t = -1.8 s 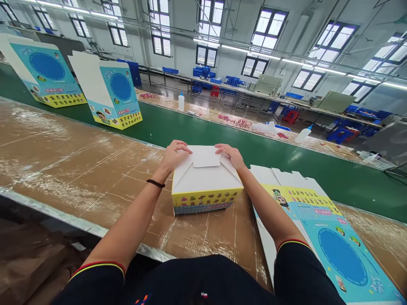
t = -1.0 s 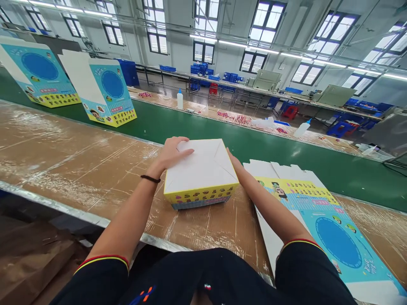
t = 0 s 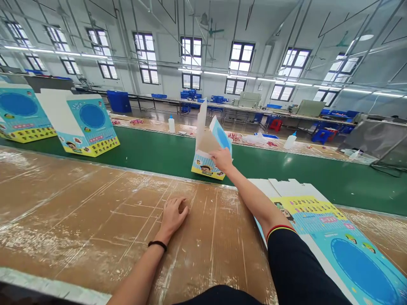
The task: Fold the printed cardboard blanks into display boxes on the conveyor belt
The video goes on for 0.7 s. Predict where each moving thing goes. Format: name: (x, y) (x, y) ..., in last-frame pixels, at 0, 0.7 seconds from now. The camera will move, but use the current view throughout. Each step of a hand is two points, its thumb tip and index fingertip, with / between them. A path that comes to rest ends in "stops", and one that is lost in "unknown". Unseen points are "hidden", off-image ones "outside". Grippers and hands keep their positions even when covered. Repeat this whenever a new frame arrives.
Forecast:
right hand: (212, 157)/(207, 155) (218, 144)/(227, 144)

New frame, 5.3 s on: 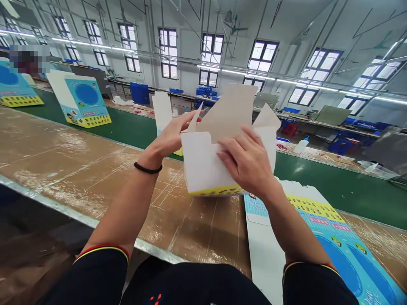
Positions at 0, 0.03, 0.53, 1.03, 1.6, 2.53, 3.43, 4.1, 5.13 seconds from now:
blue and yellow printed cardboard box: (226, 152) (226, 152) (219, 176) (210, 178) (211, 182) (197, 189) (221, 144) (181, 130) (181, 130)
blue and yellow printed cardboard box: (305, 241) (305, 241) (305, 241) (305, 241) (305, 241) (305, 241) (305, 241) hidden (288, 217)
left hand: (203, 137)/(203, 117) (205, 141)/(204, 118) (204, 156)/(206, 141) (199, 164)/(194, 157) (194, 161)/(195, 159) (183, 164)/(179, 158) (187, 186)/(188, 183) (208, 196)/(206, 192) (230, 189)/(230, 186)
right hand: (219, 154)/(218, 145) (217, 153)/(219, 152) (207, 173)/(212, 186) (220, 165)/(219, 165) (223, 166)/(220, 160) (220, 187)/(220, 198) (219, 149)/(215, 145) unknown

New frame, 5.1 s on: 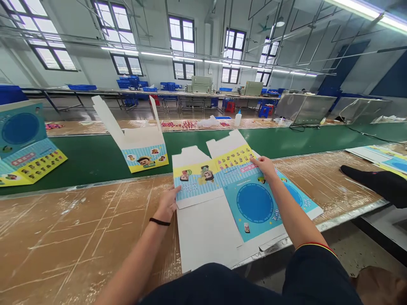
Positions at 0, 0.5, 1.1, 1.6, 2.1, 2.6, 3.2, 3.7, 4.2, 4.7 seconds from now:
blue and yellow printed cardboard box: (226, 191) (115, 135) hidden hidden (92, 206) (69, 210) (100, 204) (125, 197) (127, 198) (106, 217)
right hand: (247, 156)/(255, 163) (211, 126)/(219, 122) (145, 198)/(155, 144) (132, 171)/(147, 171) (126, 209)/(119, 201) (144, 208)/(128, 203) (149, 164)/(143, 163) (148, 180)/(139, 157) (143, 183)/(135, 158) unknown

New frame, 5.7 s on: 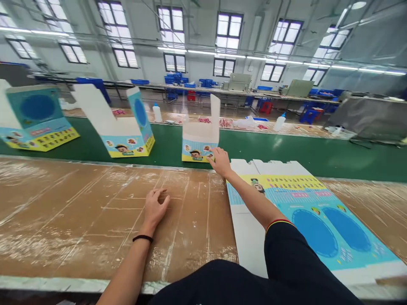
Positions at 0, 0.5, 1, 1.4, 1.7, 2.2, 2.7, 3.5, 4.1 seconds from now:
blue and yellow printed cardboard box: (200, 141) (131, 132) stops
blue and yellow printed cardboard box: (283, 216) (276, 216) (273, 214) hidden (203, 132) (128, 176) (188, 222) (199, 198) (199, 201)
left hand: (168, 196)/(166, 192) (221, 201)/(219, 200) (225, 192)/(220, 187) (191, 172)/(186, 162) (74, 86)/(75, 85) (42, 142)/(15, 107) (168, 154)/(170, 147) (187, 173)/(173, 159) (179, 173)/(170, 155)
right hand: (209, 157)/(210, 151) (297, 185)/(305, 188) (289, 181)/(295, 188) (307, 150)/(297, 150) (277, 137)/(266, 137) (205, 225)/(208, 142) (196, 168)/(199, 157) (190, 187)/(198, 189) (209, 170)/(207, 151)

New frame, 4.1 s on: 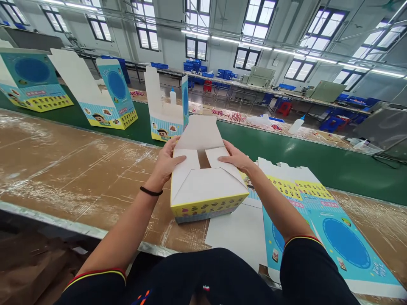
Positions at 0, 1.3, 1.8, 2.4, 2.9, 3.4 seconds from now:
blue and yellow printed cardboard box: (207, 180) (206, 185) (191, 187) (201, 135) (206, 133) (210, 135)
left hand: (188, 157)/(181, 140) (189, 171)/(197, 150) (178, 163)/(177, 150) (172, 173)/(173, 170) (177, 176)/(180, 170) (178, 178)/(182, 172)
right hand: (216, 159)/(216, 142) (208, 162)/(210, 143) (218, 163)/(215, 171) (203, 127)/(206, 127) (208, 124)/(217, 110) (224, 131)/(233, 133)

